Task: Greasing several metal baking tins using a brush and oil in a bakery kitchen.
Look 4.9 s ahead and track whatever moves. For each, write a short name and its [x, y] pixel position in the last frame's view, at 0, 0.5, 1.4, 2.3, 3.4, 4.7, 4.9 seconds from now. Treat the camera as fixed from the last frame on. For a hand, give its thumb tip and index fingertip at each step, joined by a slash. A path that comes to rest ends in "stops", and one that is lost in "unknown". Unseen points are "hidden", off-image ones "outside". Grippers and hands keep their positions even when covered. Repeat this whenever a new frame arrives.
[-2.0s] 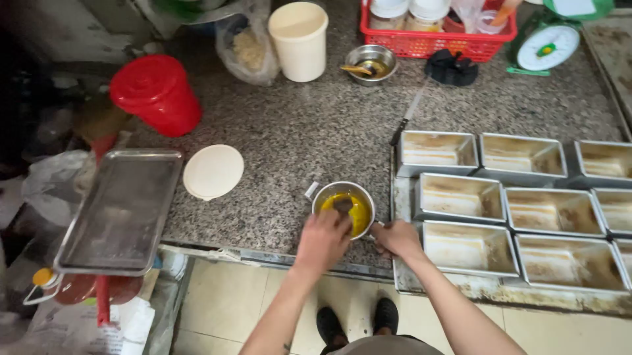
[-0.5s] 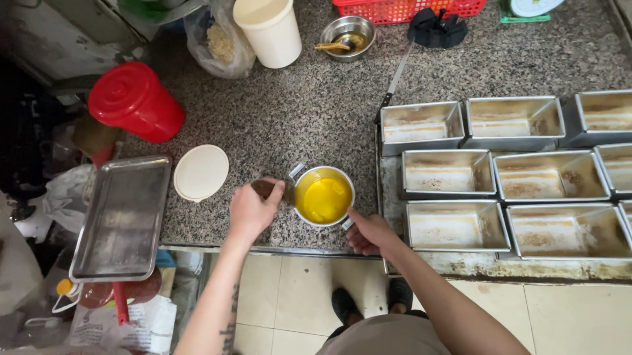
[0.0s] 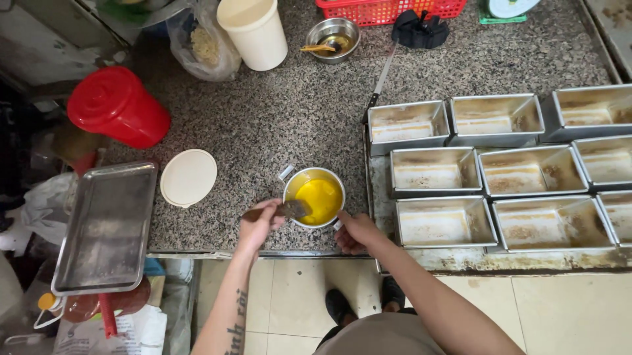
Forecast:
wooden-handled pastry brush: [279, 210] [255, 207] [244, 205] [386, 254] [525, 216] [506, 241] [494, 218]
rectangular metal loaf tin: [445, 223] [445, 223] [445, 223] [432, 223] [439, 195] [466, 202] [468, 197]
left hand: [276, 205]/[282, 204] [256, 200]/[266, 211] [245, 204]/[249, 201] [365, 265]/[376, 248] [535, 220]/[524, 208] [539, 231]/[535, 244] [516, 230]/[510, 235]
right hand: [339, 212]/[337, 237] [341, 214]/[336, 238] [343, 212]/[343, 228] [468, 247]/[465, 180] [478, 232]/[498, 163] [499, 235]/[528, 169] [504, 236]/[534, 166]

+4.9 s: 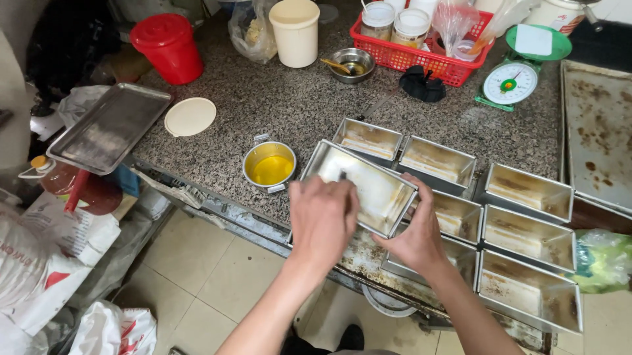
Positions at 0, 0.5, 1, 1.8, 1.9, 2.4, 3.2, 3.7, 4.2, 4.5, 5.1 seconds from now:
wooden-handled pastry brush: [343, 181] [360, 208] [350, 177] [377, 199] [334, 188] [380, 216] [333, 181] [366, 190] [354, 192] [359, 188] [366, 194]
rectangular metal loaf tin: [358, 188] [361, 183] [355, 185] [368, 179] [370, 182] [363, 180] [381, 194] [371, 199] [375, 192] [367, 191] [365, 187]
left hand: [352, 195]/[350, 201] [366, 207]/[368, 210] [357, 195]/[361, 198] [381, 203]/[381, 204] [346, 178]/[346, 178] [388, 217]/[391, 212] [345, 173]/[343, 176] [375, 186]/[368, 186] [365, 182]/[367, 184] [369, 179]/[364, 191] [372, 202]/[368, 200]
right hand: [376, 234]/[411, 183] [376, 231]/[417, 183] [370, 233]/[415, 186] [380, 229]/[429, 184] [380, 230]/[429, 182] [374, 224]/[422, 182] [398, 232]/[427, 160] [388, 236]/[414, 157] [394, 231]/[419, 150] [389, 230]/[410, 150] [405, 234]/[397, 160]

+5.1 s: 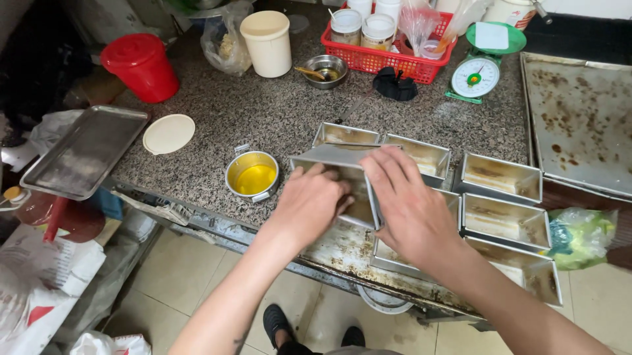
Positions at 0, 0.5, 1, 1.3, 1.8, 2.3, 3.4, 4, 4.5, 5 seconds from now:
wooden-handled pastry brush: [341, 192] [331, 183] [275, 159] [254, 162] [253, 161] [381, 157] [442, 180] [427, 181] [413, 148] [354, 179]
rectangular metal loaf tin: [338, 185] [333, 174] [306, 175] [280, 177] [297, 148] [391, 125] [448, 113] [437, 114] [414, 116] [431, 118]
left hand: [347, 199]/[343, 198] [332, 182]/[330, 172] [270, 180]/[276, 179] [247, 180]/[257, 177] [258, 167]/[269, 150] [372, 176]/[389, 157] [438, 207]/[441, 193] [437, 201]/[430, 195] [428, 143]/[422, 155] [377, 180]/[382, 171]
right hand: [380, 226]/[363, 156] [368, 206]/[364, 143] [338, 219]/[337, 143] [307, 220]/[314, 145] [310, 193]/[338, 146] [431, 179]/[457, 169] [441, 155]/[497, 156] [412, 159]/[491, 149] [432, 143]/[475, 158] [419, 163]/[493, 134]

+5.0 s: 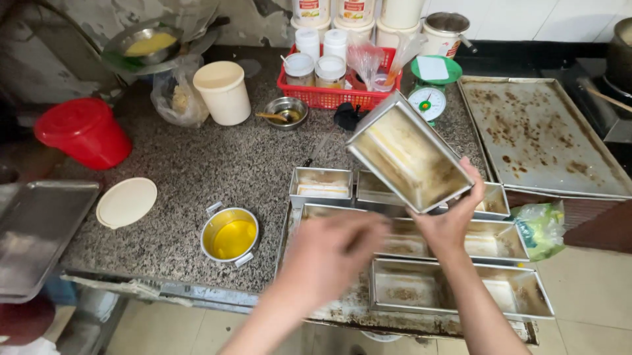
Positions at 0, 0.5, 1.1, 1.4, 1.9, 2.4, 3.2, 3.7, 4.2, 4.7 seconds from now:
wooden-handled pastry brush: [357, 237] [218, 226] [221, 213] [203, 204] [268, 225] [324, 222] [320, 208] [310, 205] [286, 201] [300, 208]
rectangular metal loaf tin: [409, 153] [379, 194] [366, 202] [354, 197] [316, 199] [297, 195] [309, 184] [318, 178] [328, 176] [330, 175]
left hand: [382, 235]/[383, 225] [219, 220]/[220, 219] [225, 208]/[220, 222] [204, 207]/[207, 205] [275, 232]/[286, 218] [311, 252]/[331, 225] [319, 219]/[325, 213] [302, 216]/[316, 208] [292, 215]/[303, 208] [295, 230]/[296, 231]
right hand: [404, 195]/[470, 165] [391, 236]/[427, 190] [376, 242]/[416, 198] [363, 234]/[400, 190] [348, 231]/[347, 176] [326, 225]/[336, 175] [334, 217]/[353, 168] [342, 212]/[361, 163] [354, 207]/[372, 163] [359, 204]/[373, 164]

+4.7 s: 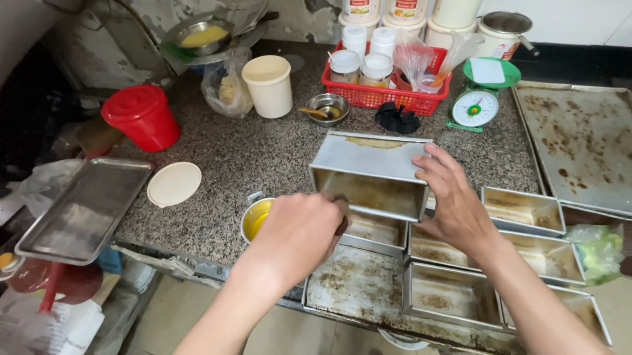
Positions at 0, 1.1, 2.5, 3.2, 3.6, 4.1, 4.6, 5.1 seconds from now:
wooden-handled pastry brush: [339, 205] [360, 216] [335, 186] [385, 220] [338, 193] [333, 197] [340, 204] [358, 192]
rectangular metal loaf tin: [371, 176] [360, 179] [364, 177] [372, 172] [378, 169] [369, 179] [371, 176] [352, 174]
left hand: [333, 227]/[332, 228] [354, 237]/[358, 236] [330, 211]/[342, 201] [372, 245]/[384, 238] [322, 232]/[343, 208] [330, 210]/[339, 207] [330, 228]/[345, 222] [342, 210]/[362, 203]
right hand: [398, 207]/[419, 167] [388, 210]/[410, 168] [391, 208]/[406, 171] [397, 203]/[412, 171] [402, 201]/[418, 168] [396, 212]/[415, 173] [399, 206]/[420, 169] [378, 211]/[404, 170]

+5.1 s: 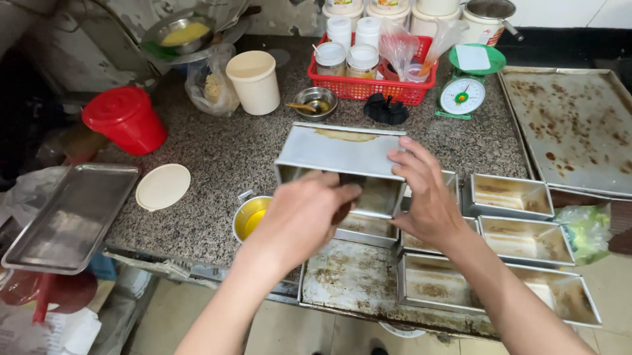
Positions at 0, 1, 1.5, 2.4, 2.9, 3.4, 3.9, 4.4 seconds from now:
wooden-handled pastry brush: [348, 187] [253, 203] [255, 207] [249, 228] [254, 223] [328, 241] [316, 222] [329, 252]
rectangular metal loaf tin: [342, 170] [382, 175] [389, 203] [364, 210] [357, 221] [326, 249] [322, 268] [332, 271]
left hand: [332, 207]/[352, 199] [252, 202]/[260, 198] [260, 204]/[260, 209] [257, 222]/[258, 226] [260, 219]/[260, 219] [330, 248]/[335, 243] [329, 227]/[333, 226] [339, 259]/[345, 257]
right hand: [370, 205]/[393, 163] [399, 214]/[433, 157] [403, 247]/[440, 198] [376, 243]/[409, 201] [376, 254]/[405, 209] [349, 277]/[348, 208] [364, 280]/[347, 216] [376, 280]/[353, 221]

